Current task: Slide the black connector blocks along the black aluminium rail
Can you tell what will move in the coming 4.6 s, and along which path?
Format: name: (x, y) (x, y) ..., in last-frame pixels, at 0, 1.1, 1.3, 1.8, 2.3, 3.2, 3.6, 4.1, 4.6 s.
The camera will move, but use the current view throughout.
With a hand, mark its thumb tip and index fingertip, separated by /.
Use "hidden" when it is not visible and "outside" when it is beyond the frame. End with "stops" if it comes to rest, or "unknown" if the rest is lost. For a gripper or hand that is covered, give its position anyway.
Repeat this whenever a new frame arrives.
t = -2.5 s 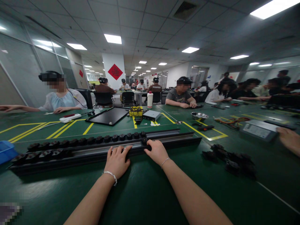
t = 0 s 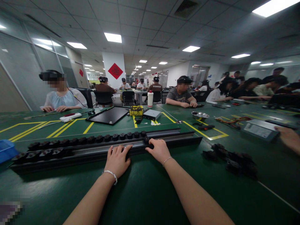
black connector block: (146, 141) (149, 140) (149, 141) (150, 140) (150, 140) (152, 140) (153, 140) stops
right hand: (146, 149)/(149, 145) (146, 149)/(150, 145) (146, 149)/(150, 145) (146, 148)/(152, 145) (147, 149)/(152, 144) (150, 142)/(154, 145) (153, 140)/(155, 145) stops

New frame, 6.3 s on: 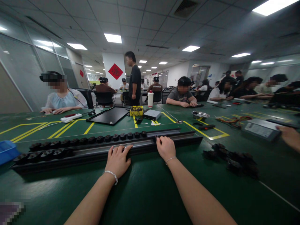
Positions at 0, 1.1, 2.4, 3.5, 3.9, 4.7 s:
right hand: (158, 138)/(159, 144) (160, 138)/(160, 144) (162, 137)/(162, 142) (163, 136)/(162, 141) stops

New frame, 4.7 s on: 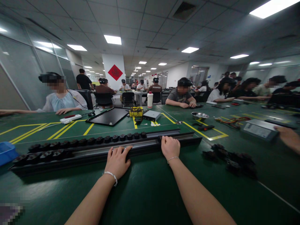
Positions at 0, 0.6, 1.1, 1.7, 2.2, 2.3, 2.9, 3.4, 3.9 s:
right hand: (164, 137)/(164, 142) (164, 137)/(164, 141) (166, 137)/(165, 141) (168, 137)/(166, 141) (170, 137)/(168, 141) (170, 137)/(168, 141) (170, 137)/(168, 142) (171, 137)/(169, 141) (172, 137)/(170, 141)

